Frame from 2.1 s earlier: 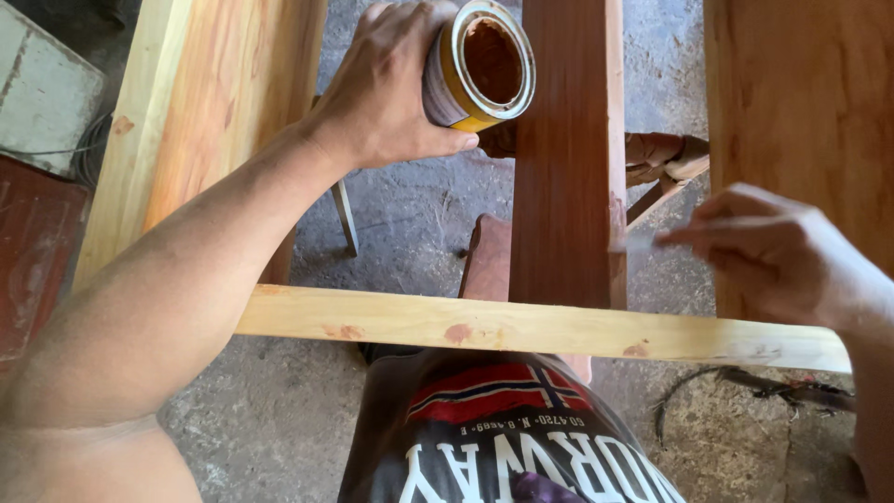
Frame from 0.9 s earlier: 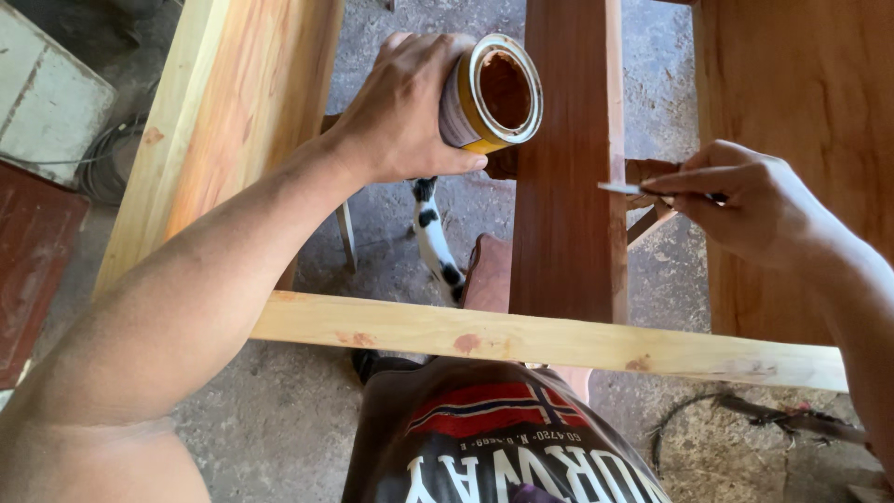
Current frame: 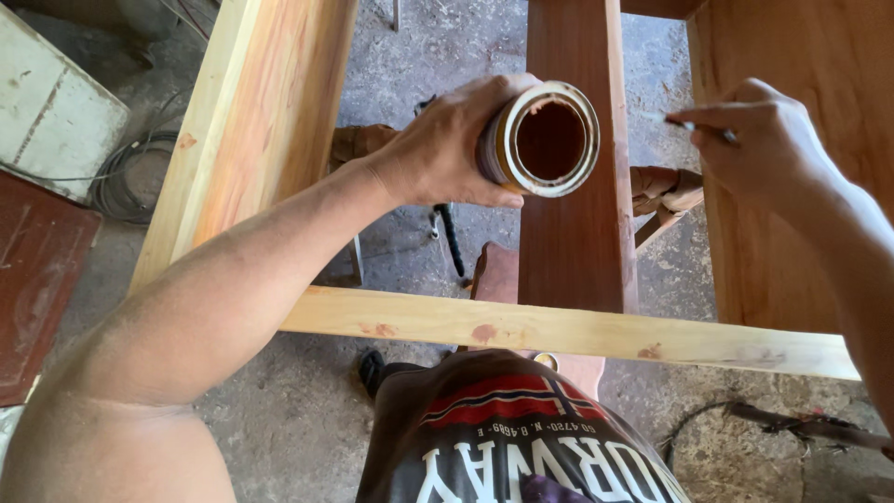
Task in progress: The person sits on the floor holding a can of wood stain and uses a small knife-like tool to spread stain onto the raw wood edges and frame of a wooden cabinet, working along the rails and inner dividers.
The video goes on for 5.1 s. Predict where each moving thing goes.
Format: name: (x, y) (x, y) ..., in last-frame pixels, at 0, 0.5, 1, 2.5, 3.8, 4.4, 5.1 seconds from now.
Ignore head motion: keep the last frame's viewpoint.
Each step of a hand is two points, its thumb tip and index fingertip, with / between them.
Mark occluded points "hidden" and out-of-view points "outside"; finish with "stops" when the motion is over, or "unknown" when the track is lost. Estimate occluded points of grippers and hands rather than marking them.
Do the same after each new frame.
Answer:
yellow can of wood stain: (541, 140) (572, 190) (557, 186) (546, 175) (560, 162) (577, 138) (604, 179)
small putty knife: (684, 123) (675, 111) (662, 112) (678, 117) (663, 111) (770, 379) outside
left hand: (526, 207)/(541, 98) (551, 229)/(592, 136) (537, 229)/(576, 137) (522, 226)/(563, 126) (534, 209)/(572, 110) (551, 182)/(587, 87) (598, 265)/(620, 154)
right hand: (697, 140)/(678, 124) (690, 127)/(675, 107) (680, 126)/(659, 108) (680, 128)/(661, 110) (685, 121)/(666, 106) (755, 355)/(753, 327) outside

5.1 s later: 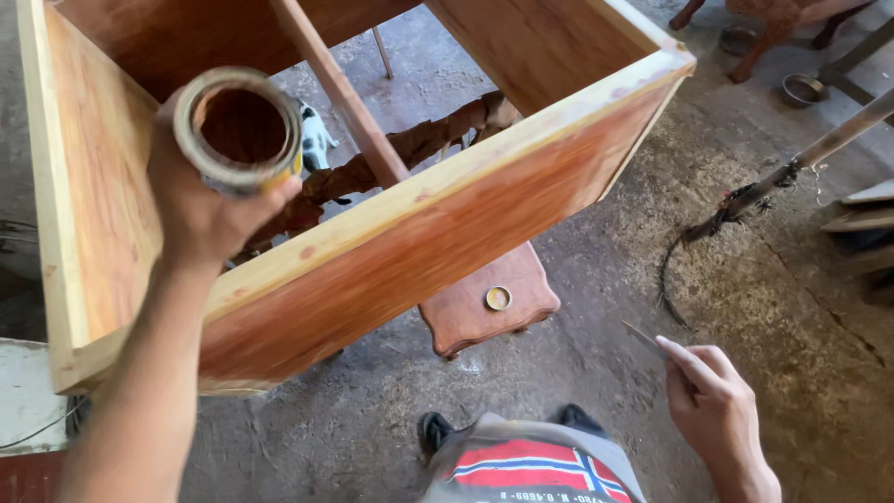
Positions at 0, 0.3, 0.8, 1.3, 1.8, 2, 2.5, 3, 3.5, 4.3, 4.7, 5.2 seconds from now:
yellow can of wood stain: (240, 131) (506, 279) (589, 241) (669, 89) (694, 14) outside (647, 19) (602, 40) (618, 36) (642, 69) (628, 62) (632, 27)
small putty knife: (662, 349) (736, 347) (751, 330) (792, 217) (760, 36) outside (643, 2) (593, 31) (609, 32) (584, 46) (558, 40) (504, 37)
left hand: (298, 183)/(238, 112) (551, 306)/(500, 247) (621, 265)/(565, 215) (681, 114)/(652, 56) (678, 36)/outside (680, 22)/outside (645, 40)/(644, 1) (609, 57)/(600, 40) (626, 40)/(628, 41) (641, 60)/(651, 83) (630, 52)/(637, 77) (620, 26)/(648, 26)
right hand: (671, 365)/(663, 338) (753, 373)/(743, 345) (765, 350)/(752, 324) (809, 232)/(795, 209) (774, 38)/(764, 23) outside outside (597, 21)/(595, 27) (606, 22)/(609, 28) (582, 39)/(578, 40) (560, 31)/(551, 36) (508, 33)/(506, 34)

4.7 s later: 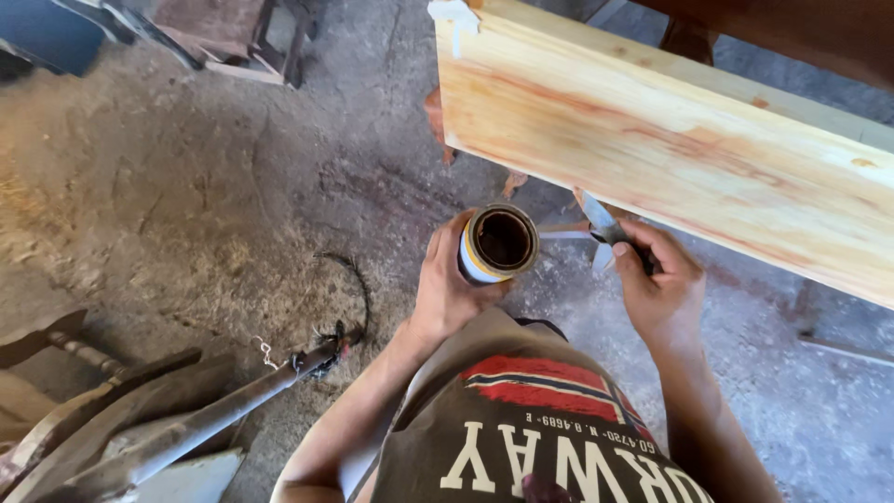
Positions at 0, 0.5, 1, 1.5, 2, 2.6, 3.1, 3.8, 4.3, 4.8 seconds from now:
yellow can of wood stain: (497, 245) (511, 146) outside outside outside outside outside outside outside outside
small putty knife: (610, 229) (690, 223) (617, 185) (634, 114) (598, 92) (662, 117) (611, 99) (630, 99) (639, 121) (702, 162)
left hand: (509, 284)/(471, 210) (533, 193)/(483, 99) outside outside outside outside stops
right hand: (619, 248)/(625, 225) (691, 238)/(693, 231) (620, 202)/(626, 185) (626, 138)/(643, 118) (588, 125)/(611, 102) (644, 136)/(667, 120) (616, 128)/(637, 104) (627, 132)/(649, 110) (641, 149)/(661, 124) (661, 169)/(691, 154)

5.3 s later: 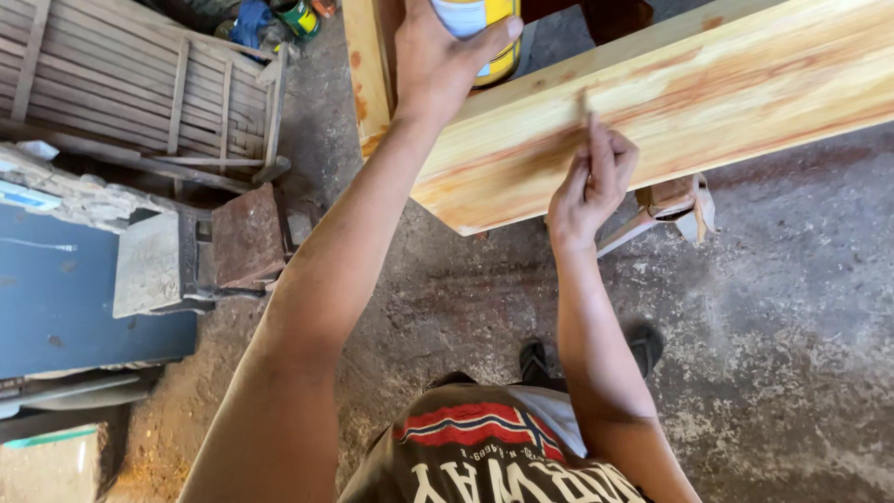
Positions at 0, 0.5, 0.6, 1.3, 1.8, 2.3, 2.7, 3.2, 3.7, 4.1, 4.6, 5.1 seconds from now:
yellow can of wood stain: (478, 28) (428, 121) (417, 143) (590, 43) outside outside outside outside (197, 169) (181, 201) (184, 83) outside
small putty knife: (588, 115) (560, 278) (592, 304) (844, 83) outside outside outside outside (212, 120) (185, 148) (208, 43) outside
right hand: (574, 150)/(574, 114) (575, 295)/(570, 280) (604, 315)/(598, 300) (873, 106)/(857, 81) outside outside outside outside (228, 103)/(209, 98) (198, 138)/(183, 134) (214, 45)/(208, 36) outside

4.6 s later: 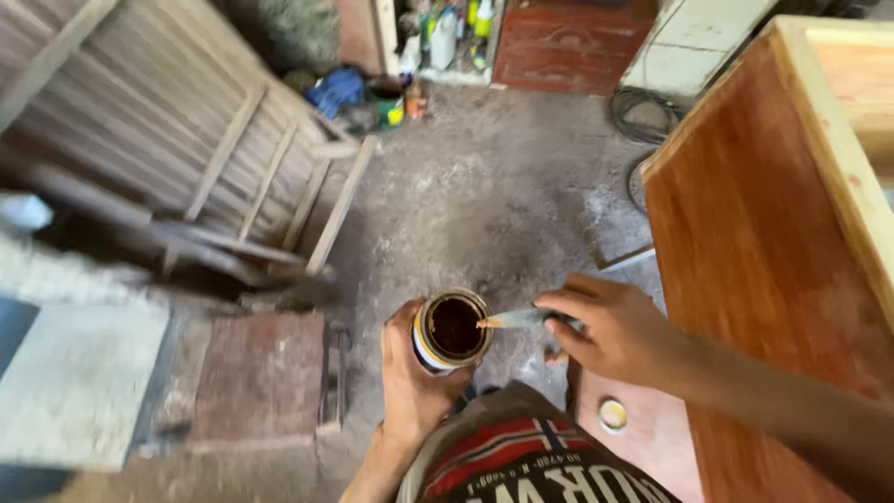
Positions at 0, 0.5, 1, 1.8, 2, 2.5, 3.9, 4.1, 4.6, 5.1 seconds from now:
yellow can of wood stain: (451, 333) (492, 166) (550, 85) (717, 30) (765, 19) (849, 22) outside outside outside outside
small putty knife: (538, 317) (576, 175) (661, 153) (814, 220) (752, 272) (765, 148) (688, 145) (797, 85) (880, 84) (881, 92)
left hand: (472, 356)/(421, 303) (500, 194)/(482, 138) (546, 110)/(559, 63) (700, 50)/(729, 27) (740, 35)/(775, 18) (818, 24)/(875, 25) outside outside outside outside
right hand: (552, 330)/(541, 308) (577, 186)/(583, 172) (655, 158)/(672, 153) (783, 216)/(798, 224) (718, 254)/(717, 269) (747, 143)/(763, 146) (679, 133)/(679, 138) (780, 75)/(794, 75) (864, 78)/(884, 81) (861, 86)/(890, 90)

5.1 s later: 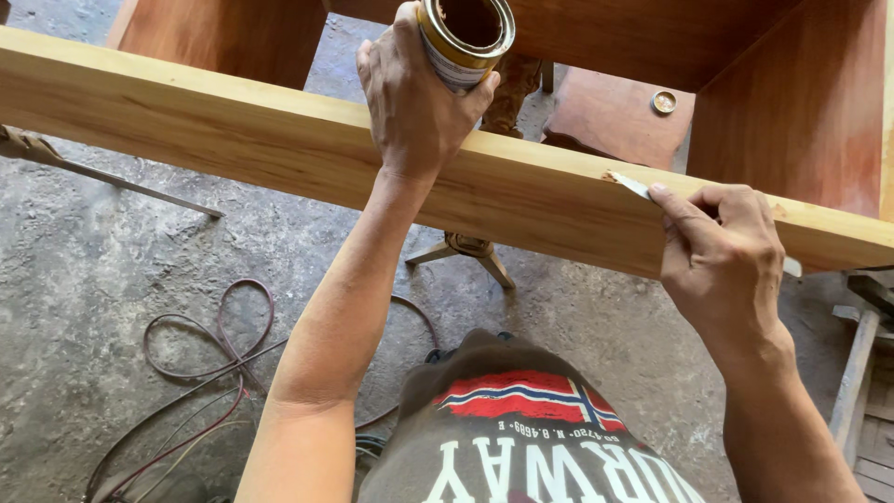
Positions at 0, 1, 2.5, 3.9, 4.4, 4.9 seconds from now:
yellow can of wood stain: (465, 38) (472, 51) (475, 60) (447, 34) (432, 32) (423, 34)
small putty knife: (657, 197) (673, 195) (663, 191) (738, 231) (728, 262) outside
left hand: (491, 76)/(418, 5) (497, 75)/(420, 7) (499, 76)/(432, 21) (474, 84)/(414, 10) (464, 87)/(401, 14) (453, 92)/(398, 19)
right hand: (669, 217)/(655, 191) (699, 218)/(671, 192) (683, 209)/(669, 190) (749, 238)/(740, 217) (767, 277)/(759, 254) outside

